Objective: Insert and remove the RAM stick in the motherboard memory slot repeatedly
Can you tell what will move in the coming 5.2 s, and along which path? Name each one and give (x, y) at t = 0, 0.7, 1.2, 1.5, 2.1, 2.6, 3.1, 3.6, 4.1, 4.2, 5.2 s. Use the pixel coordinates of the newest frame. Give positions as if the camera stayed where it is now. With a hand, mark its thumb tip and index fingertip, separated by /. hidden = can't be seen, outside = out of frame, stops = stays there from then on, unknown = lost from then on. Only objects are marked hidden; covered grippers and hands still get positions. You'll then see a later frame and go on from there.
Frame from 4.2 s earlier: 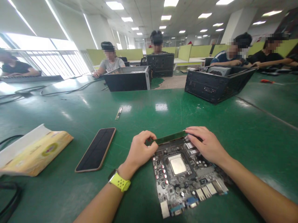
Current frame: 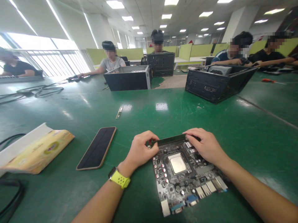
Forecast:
black motherboard: (187, 172) (187, 172) (187, 172) (187, 172) (187, 172) (191, 161) (202, 141) (188, 165) stops
left hand: (155, 144)/(159, 144) (154, 145)/(158, 144) (155, 146)/(160, 144) (156, 144)/(160, 143) (154, 137)/(158, 138) (148, 131)/(151, 138) (155, 135)/(155, 137) (158, 145)/(161, 134) (155, 142)/(160, 142) (156, 142)/(160, 141) (155, 138)/(159, 136)
right hand: (188, 136)/(183, 135) (187, 137)/(181, 135) (188, 137)/(182, 136) (188, 135)/(180, 131) (188, 136)/(182, 131) (166, 188)/(171, 191) (185, 160)/(182, 160) (185, 143)/(182, 136) (190, 136)/(185, 136) stops

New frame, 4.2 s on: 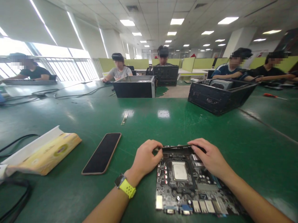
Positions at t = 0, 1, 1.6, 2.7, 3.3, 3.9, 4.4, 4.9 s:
black motherboard: (191, 178) (191, 178) (191, 178) (191, 178) (217, 139) (189, 171) (189, 174) (189, 174)
left hand: (160, 151)/(163, 150) (159, 147)/(163, 145) (158, 149)/(162, 148) (156, 139)/(157, 142) (155, 139)/(151, 150) (160, 152)/(162, 142) (158, 148)/(162, 147) (155, 144)/(160, 144)
right hand: (193, 147)/(188, 146) (193, 148)/(187, 145) (194, 147)/(188, 143) (190, 154)/(186, 149) (197, 153)/(195, 154) (194, 146)/(192, 139) (193, 145)/(188, 142) (193, 145)/(188, 143)

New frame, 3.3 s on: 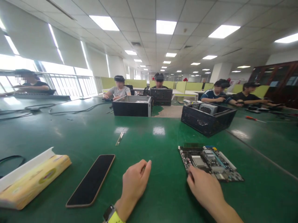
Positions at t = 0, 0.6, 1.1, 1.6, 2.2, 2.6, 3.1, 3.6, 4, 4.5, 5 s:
green RAM stick: (193, 146) (169, 170) stops
black motherboard: (207, 163) (182, 201) (183, 204) stops
left hand: (149, 163)/(145, 176) (154, 177)/(156, 166) (152, 172)/(156, 172) (150, 169)/(154, 168) (150, 170)/(154, 171) (151, 170)/(154, 171) (151, 172)/(155, 172) (151, 171)/(154, 170) (151, 171)/(155, 170) stops
right hand: (190, 179)/(188, 180) (187, 170)/(185, 162) (186, 169)/(181, 166) stops

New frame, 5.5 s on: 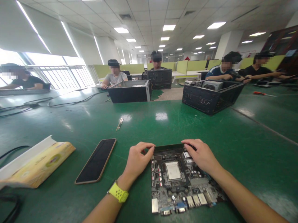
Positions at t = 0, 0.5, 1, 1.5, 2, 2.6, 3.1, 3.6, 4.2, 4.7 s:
green RAM stick: (169, 148) (168, 148) (172, 141) (172, 141) (172, 141) (168, 148) (168, 149) stops
black motherboard: (183, 176) (183, 176) (183, 176) (191, 159) (185, 166) (184, 173) (182, 176) stops
left hand: (153, 148)/(155, 148) (152, 148)/(154, 148) (149, 144)/(152, 148) (148, 143)/(149, 149) (153, 150)/(155, 148) (159, 156)/(162, 154) (158, 154)/(160, 154) (156, 153)/(157, 156) (154, 152)/(151, 160) (151, 154)/(151, 156)
right hand: (186, 145)/(181, 143) (186, 146)/(180, 144) (184, 148)/(181, 146) (170, 177)/(171, 179) (170, 172)/(164, 167) (187, 151)/(186, 148) (182, 152)/(180, 149) (181, 153)/(178, 146) stops

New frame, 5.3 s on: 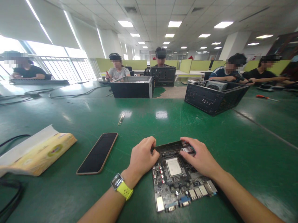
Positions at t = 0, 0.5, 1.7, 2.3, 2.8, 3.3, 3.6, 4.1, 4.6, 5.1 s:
green RAM stick: (168, 146) (168, 147) (171, 142) (171, 142) (179, 144) (178, 144) stops
black motherboard: (183, 173) (183, 173) (189, 162) (187, 172) stops
left hand: (152, 152)/(154, 150) (154, 152)/(156, 149) (150, 145)/(153, 142) (158, 152)/(160, 146) (166, 160)/(167, 146) (168, 159)/(168, 144) (167, 158)/(167, 144) (167, 158)/(167, 146) (166, 156)/(166, 144) (166, 156)/(165, 143)
right hand: (183, 151)/(180, 140) (182, 152)/(181, 140) (168, 184)/(168, 187) (177, 167)/(172, 163) (191, 147)/(187, 147) (191, 146)/(184, 144) stops

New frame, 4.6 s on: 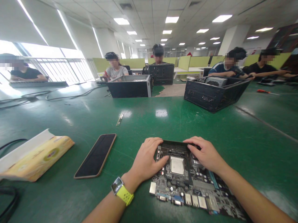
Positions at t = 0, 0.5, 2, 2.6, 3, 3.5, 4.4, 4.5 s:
black motherboard: (189, 173) (189, 173) (195, 165) (197, 163) (188, 172) stops
left hand: (166, 157)/(165, 143) (166, 156)/(165, 143) (158, 144)/(154, 136) (160, 148)/(158, 140) (161, 153)/(162, 152) (160, 152)/(161, 147) (161, 152)/(162, 151) (161, 152)/(162, 151)
right hand: (190, 145)/(183, 144) (189, 145)/(183, 144) (163, 179)/(168, 178) (174, 175)/(173, 170) (189, 143)/(188, 146) (187, 144)/(183, 143) (186, 146)/(183, 144) (186, 146)/(183, 144)

